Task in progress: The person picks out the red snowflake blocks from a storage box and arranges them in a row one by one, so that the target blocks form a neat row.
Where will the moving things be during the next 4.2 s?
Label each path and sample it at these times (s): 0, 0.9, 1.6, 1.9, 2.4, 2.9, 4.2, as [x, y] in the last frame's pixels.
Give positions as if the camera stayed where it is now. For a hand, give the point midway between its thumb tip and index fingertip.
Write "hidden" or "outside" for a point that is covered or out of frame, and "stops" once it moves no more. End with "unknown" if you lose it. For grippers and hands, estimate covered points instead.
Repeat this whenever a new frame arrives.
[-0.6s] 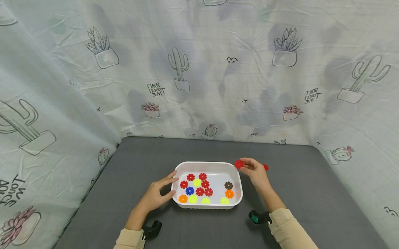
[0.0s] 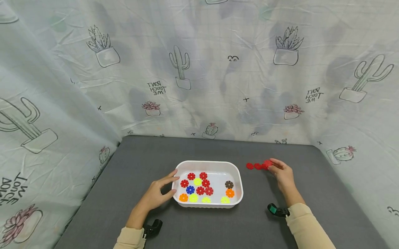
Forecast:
right hand: [268, 163] [275, 167] [276, 166] [276, 166] [264, 161] [244, 161] [205, 186]

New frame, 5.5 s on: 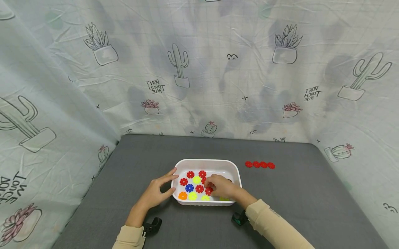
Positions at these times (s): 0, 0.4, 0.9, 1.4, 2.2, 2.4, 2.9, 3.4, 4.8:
red snowflake block: [209, 191] [209, 191] [208, 192] [209, 193] [209, 181] [214, 177] [235, 166] [257, 163] [280, 167]
right hand: [205, 194] [205, 195] [205, 194] [206, 195] [209, 181] [213, 176] [235, 166] [257, 164] [283, 166]

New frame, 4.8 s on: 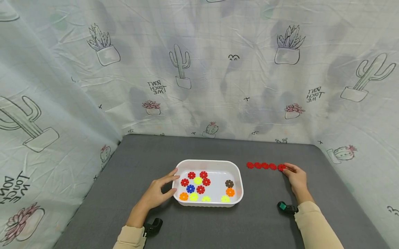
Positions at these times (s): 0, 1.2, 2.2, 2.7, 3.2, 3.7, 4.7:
right hand: [284, 167] [271, 163] [224, 166] [207, 170] [203, 179] [203, 183] [204, 184]

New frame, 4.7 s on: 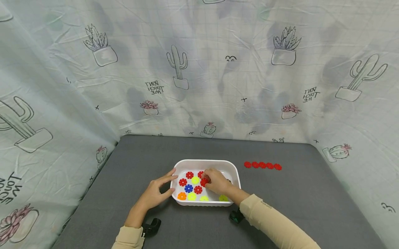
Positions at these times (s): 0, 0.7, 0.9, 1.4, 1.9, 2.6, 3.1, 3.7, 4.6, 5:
red snowflake block: [204, 182] [205, 178] [204, 175] [209, 169] [223, 163] [250, 163] [249, 169] stops
right hand: [202, 185] [201, 179] [202, 177] [207, 171] [223, 164] [250, 164] [249, 170] [249, 171] [247, 166] [237, 165]

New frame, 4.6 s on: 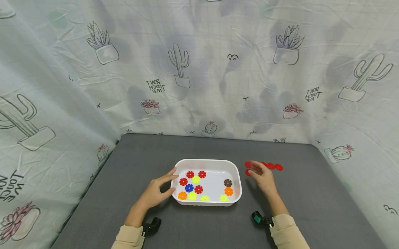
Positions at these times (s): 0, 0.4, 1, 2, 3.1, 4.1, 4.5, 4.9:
red snowflake block: [198, 190] [198, 190] [198, 190] [198, 190] [199, 188] [202, 181] [205, 177] [217, 170]
right hand: [249, 167] [238, 166] [217, 169] [194, 184] [195, 192] [197, 183] [203, 177] [214, 171]

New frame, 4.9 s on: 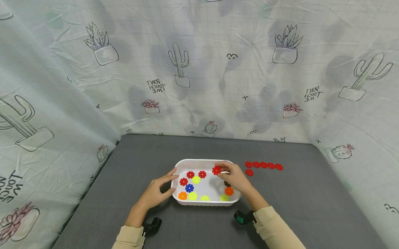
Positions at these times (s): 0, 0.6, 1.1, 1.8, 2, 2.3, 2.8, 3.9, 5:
red snowflake block: [216, 170] [237, 165] [256, 166] [259, 172] stops
right hand: [214, 171] [236, 166] [256, 167] [258, 172] [258, 172] [258, 172] [258, 170] [229, 166] [200, 170]

